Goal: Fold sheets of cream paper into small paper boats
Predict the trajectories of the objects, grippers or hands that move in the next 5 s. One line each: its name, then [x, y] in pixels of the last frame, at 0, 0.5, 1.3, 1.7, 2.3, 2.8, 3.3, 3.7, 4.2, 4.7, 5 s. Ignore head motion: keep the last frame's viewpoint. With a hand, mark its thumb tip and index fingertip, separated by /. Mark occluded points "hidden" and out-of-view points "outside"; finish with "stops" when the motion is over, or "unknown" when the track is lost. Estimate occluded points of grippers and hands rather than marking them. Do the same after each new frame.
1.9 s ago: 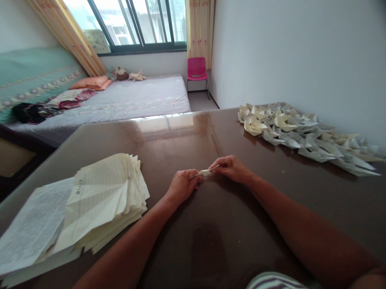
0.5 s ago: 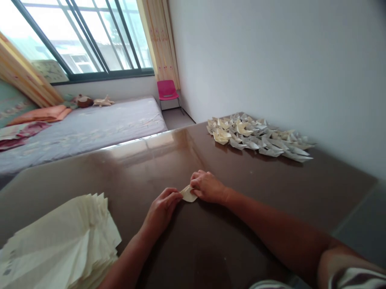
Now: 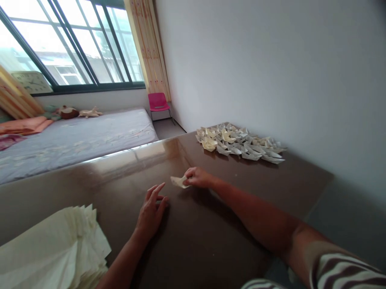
cream paper boat: [180, 182] [202, 162] [229, 139] stops
cream lined paper sheet: [42, 253] [42, 253] [42, 253] [42, 253] [33, 277] [25, 285] [166, 193] stops
left hand: [166, 198]/[166, 185] [168, 199]/[171, 192] [169, 200]/[174, 198] [163, 222]/[170, 210] outside/[52, 277] outside [171, 211]/[176, 204] [177, 221]/[177, 200] [157, 199]/[152, 188] [157, 200]/[161, 193] [157, 201]/[159, 197]

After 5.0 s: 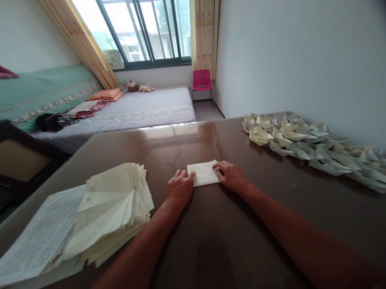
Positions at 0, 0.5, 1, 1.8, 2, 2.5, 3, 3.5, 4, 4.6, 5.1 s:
left hand: [193, 178]/[194, 175] [207, 192]/[213, 182] [207, 192]/[211, 184] [195, 184]/[198, 180] [198, 184]/[202, 178] [200, 186]/[204, 187] [197, 188]/[205, 186] [202, 186]/[202, 187] [199, 180]/[201, 176] [201, 183]/[201, 181] [204, 188]/[207, 180]
right hand: [217, 171]/[214, 169] [217, 171]/[214, 168] [212, 183]/[209, 182] [217, 178]/[215, 179] [213, 183]/[212, 183] [217, 187]/[211, 186] [215, 186]/[213, 187] [216, 180]/[213, 180] [213, 169]/[218, 174] [212, 168]/[215, 171] [212, 168]/[214, 169]

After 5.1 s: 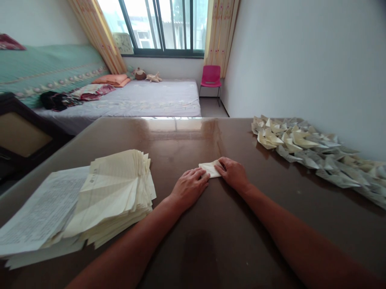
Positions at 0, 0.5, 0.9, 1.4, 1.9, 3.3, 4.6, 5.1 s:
left hand: [207, 184]/[211, 177] [207, 185]/[210, 178] [206, 186]/[206, 179] [205, 182]/[202, 181] [199, 177]/[197, 159] [203, 185]/[211, 182] [200, 186]/[209, 182] [202, 188]/[210, 185]
right hand: [216, 166]/[218, 166] [215, 182]/[208, 174] [223, 186]/[215, 175] [230, 181]/[224, 172] [219, 174]/[218, 171] [222, 184]/[216, 183] [216, 173]/[219, 174] [216, 172]/[219, 174]

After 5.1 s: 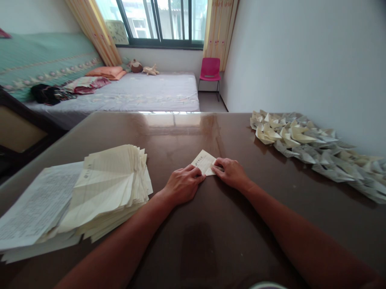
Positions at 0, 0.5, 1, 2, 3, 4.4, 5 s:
left hand: [199, 183]/[207, 179] [201, 183]/[207, 180] [202, 184]/[207, 180] [196, 178]/[202, 170] [203, 174]/[199, 176] [203, 175]/[206, 168] [209, 184]/[212, 174]
right hand: [213, 167]/[216, 169] [214, 167]/[216, 165] [214, 173]/[212, 173] [217, 171]/[213, 168] [213, 178]/[212, 177] [208, 175]/[211, 172] [217, 179]/[212, 176]

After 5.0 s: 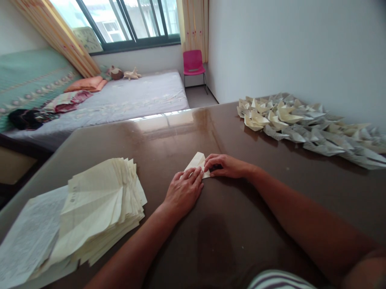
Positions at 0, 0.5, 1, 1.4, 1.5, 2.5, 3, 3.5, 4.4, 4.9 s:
cream lined paper sheet: [198, 165] [199, 166] [199, 166] [199, 166] [199, 166] [195, 163] [198, 174] [205, 182] [196, 174] [197, 173]
left hand: [203, 183]/[206, 172] [202, 183]/[203, 170] [200, 181]/[203, 171] [198, 179]/[201, 173] [199, 180]/[201, 174] [192, 171]/[182, 153] [181, 167]/[181, 152] [195, 175]/[197, 172] [193, 177]/[195, 176] [193, 185]/[197, 179]
right hand: [210, 176]/[205, 174] [209, 178]/[207, 179] [220, 177]/[210, 181] [206, 166]/[204, 150] [203, 171]/[203, 149] [206, 165]/[203, 164] [205, 168]/[201, 156] [204, 171]/[201, 161] [202, 177]/[199, 173] [208, 180]/[199, 175]

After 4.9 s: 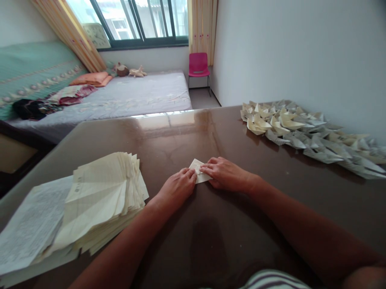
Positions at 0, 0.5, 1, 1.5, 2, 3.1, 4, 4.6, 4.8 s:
left hand: [194, 183]/[198, 178] [195, 183]/[196, 181] [195, 183]/[196, 180] [192, 179]/[193, 179] [191, 172]/[189, 178] [197, 182]/[202, 175] [199, 180]/[200, 175] [198, 184]/[202, 177] [197, 185]/[202, 177]
right hand: [209, 179]/[201, 174] [212, 180]/[209, 180] [214, 181]/[203, 175] [206, 178]/[202, 174] [208, 169]/[207, 169] [207, 166]/[212, 165] [209, 165]/[209, 163] [209, 183]/[199, 171] [213, 182]/[204, 171]

